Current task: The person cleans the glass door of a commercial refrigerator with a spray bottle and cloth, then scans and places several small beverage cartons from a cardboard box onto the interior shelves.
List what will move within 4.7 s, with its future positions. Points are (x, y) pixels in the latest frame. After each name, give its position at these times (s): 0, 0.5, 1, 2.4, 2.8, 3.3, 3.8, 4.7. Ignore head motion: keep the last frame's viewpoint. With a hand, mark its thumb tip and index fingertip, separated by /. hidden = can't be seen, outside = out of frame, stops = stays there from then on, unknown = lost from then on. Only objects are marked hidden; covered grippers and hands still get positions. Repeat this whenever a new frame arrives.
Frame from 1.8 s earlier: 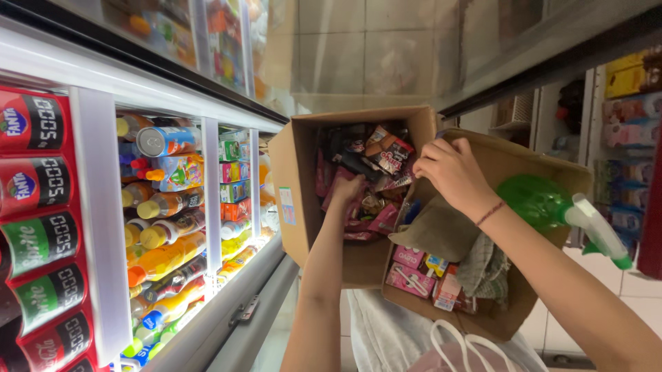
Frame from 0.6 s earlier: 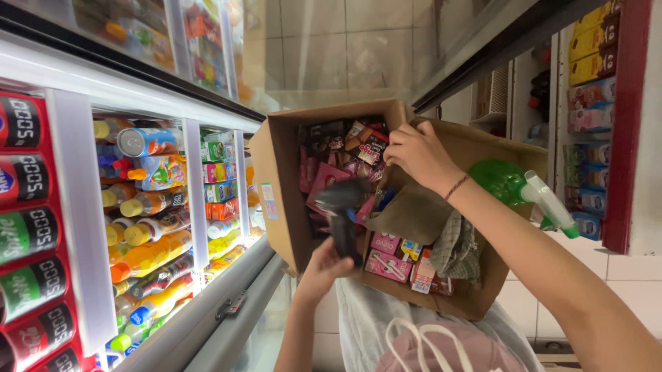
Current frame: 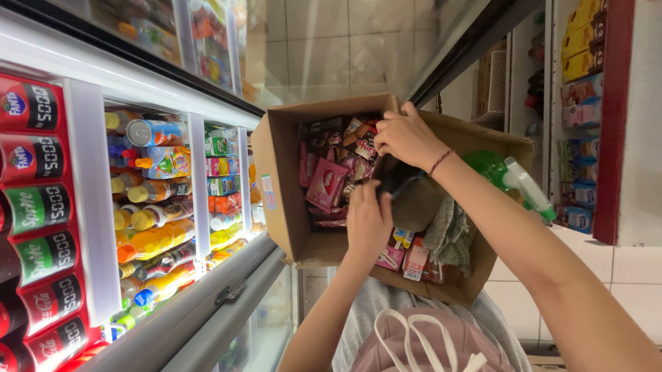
black barcode scanner: (393, 181) (395, 188) (311, 188) stops
shallow cardboard box: (440, 207) (447, 213) (452, 214) (334, 192) (326, 186) (338, 208) stops
green spray bottle: (499, 178) (499, 178) (499, 178) (499, 178) (499, 178) (339, 170) (362, 176) (539, 22)
left hand: (387, 194)/(379, 182) (382, 173)/(380, 173) (386, 180)/(375, 182) (289, 193)/(288, 200) (302, 185)/(302, 179) (345, 206)/(333, 185) (359, 197)/(360, 186) unknown
right hand: (381, 156)/(385, 153) (390, 169)/(389, 154) (498, 227)/(516, 236) (394, 192)/(401, 196) (377, 192)/(383, 198) (373, 193)/(380, 193) (352, 217)/(370, 157) unknown

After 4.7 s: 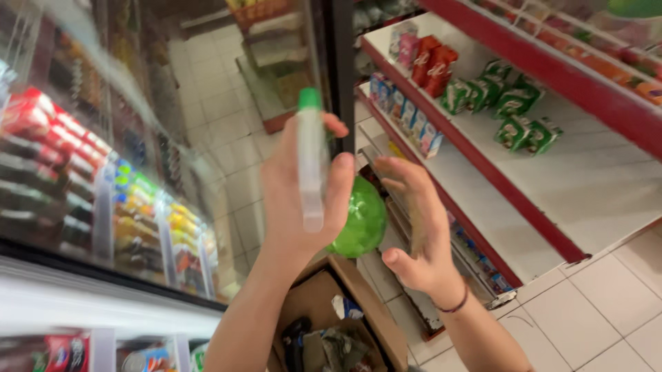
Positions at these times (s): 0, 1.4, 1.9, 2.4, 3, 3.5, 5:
green spray bottle: (343, 202) (287, 163) (163, 234) (137, 331) (240, 340) outside outside
left hand: (355, 151)/(336, 134) (199, 23)/(183, 74) outside (46, 271)/(61, 273) (268, 238)/(254, 238) (228, 288)/(224, 290) outside
right hand: (381, 253)/(390, 161) (228, 256)/(262, 132) (117, 334)/(95, 225) (166, 367)/(148, 286) (287, 329)/(298, 267) outside/(262, 309) outside

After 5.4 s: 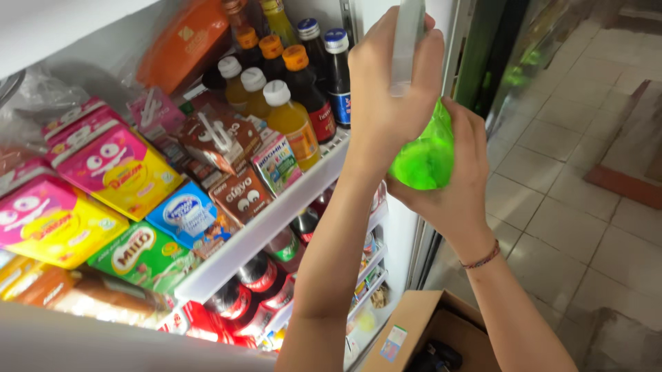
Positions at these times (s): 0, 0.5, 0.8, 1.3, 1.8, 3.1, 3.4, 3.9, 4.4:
green spray bottle: (420, 134) (387, 180) (382, 223) (369, 254) (325, 336) outside outside outside (403, 342)
olive-brown wiping cloth: (433, 367) (433, 367) (433, 367) (433, 367) (433, 367) (433, 367) (433, 367) (433, 367) (425, 354)
left hand: (431, 35)/(427, 27) (396, 114)/(392, 110) (391, 170)/(384, 168) (370, 192)/(362, 192) (308, 270)/(301, 266) outside outside outside/(349, 361) (417, 353)/(398, 324)
right hand: (385, 171)/(444, 101) (376, 218)/(408, 161) (374, 253)/(399, 203) (368, 281)/(388, 225) (340, 356)/(336, 285) outside outside outside (424, 349)/(426, 331)

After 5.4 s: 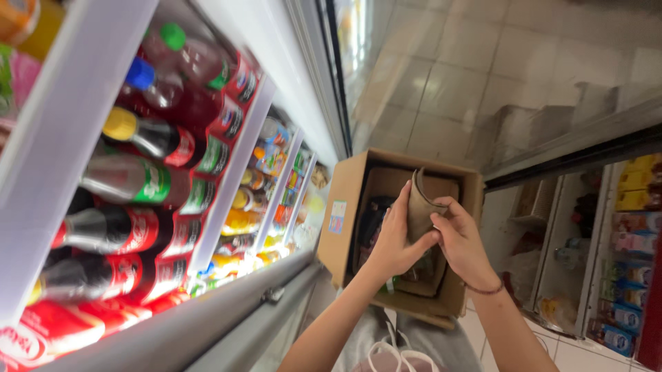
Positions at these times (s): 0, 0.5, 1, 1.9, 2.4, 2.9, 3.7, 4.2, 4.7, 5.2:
olive-brown wiping cloth: (421, 210) (466, 208) outside hidden hidden hidden outside outside outside (381, 113)
left hand: (436, 237)/(406, 182) (425, 184)/(467, 187) (462, 69)/outside unknown
right hand: (435, 212)/(431, 204) (495, 203)/(500, 174) outside outside outside outside outside outside (620, 135)/(626, 125) (569, 166)/(574, 157)

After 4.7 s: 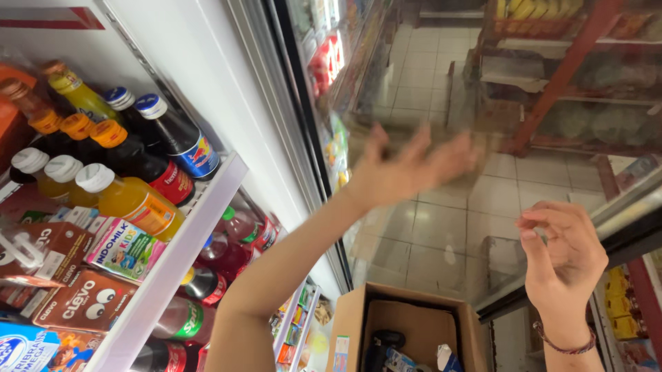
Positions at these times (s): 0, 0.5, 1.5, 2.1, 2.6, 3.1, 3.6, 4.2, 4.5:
olive-brown wiping cloth: (419, 153) (377, 223) (391, 249) (427, 253) (492, 212) (492, 239) (457, 264) (471, 268) (463, 226)
left hand: (441, 167)/(467, 152) (386, 233)/(406, 222) (398, 260)/(413, 251) (437, 263)/(452, 256) (499, 219)/(530, 209) (503, 249)/(528, 237) (466, 278)/(474, 272) (488, 283)/(503, 274) (463, 239)/(485, 231)
right hand: (524, 224)/(526, 218) (511, 249)/(512, 242) (497, 300)/(499, 290) (510, 295)/(508, 290) (525, 298)/(522, 291) (529, 311)/(526, 305) (543, 318)/(540, 312) (527, 320)/(522, 315) (489, 329)/(483, 323)

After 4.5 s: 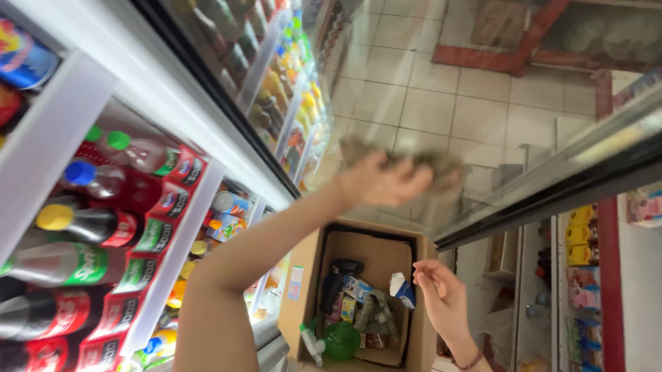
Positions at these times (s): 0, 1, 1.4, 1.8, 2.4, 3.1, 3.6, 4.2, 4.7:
olive-brown wiping cloth: (403, 170) (200, 121) (126, 29) hidden (201, 150) (97, 128) outside (53, 139) outside
left hand: (403, 185)/(426, 177) (247, 152)/(198, 131) (162, 70)/(70, 11) unknown
right hand: (419, 274)/(415, 268) (341, 235)/(338, 227) (255, 227)/(247, 221) (176, 169)/(156, 160) (233, 150)/(216, 139) (188, 188)/(169, 181) (141, 234)/(130, 231) (168, 222)/(158, 219) (176, 225)/(165, 222)

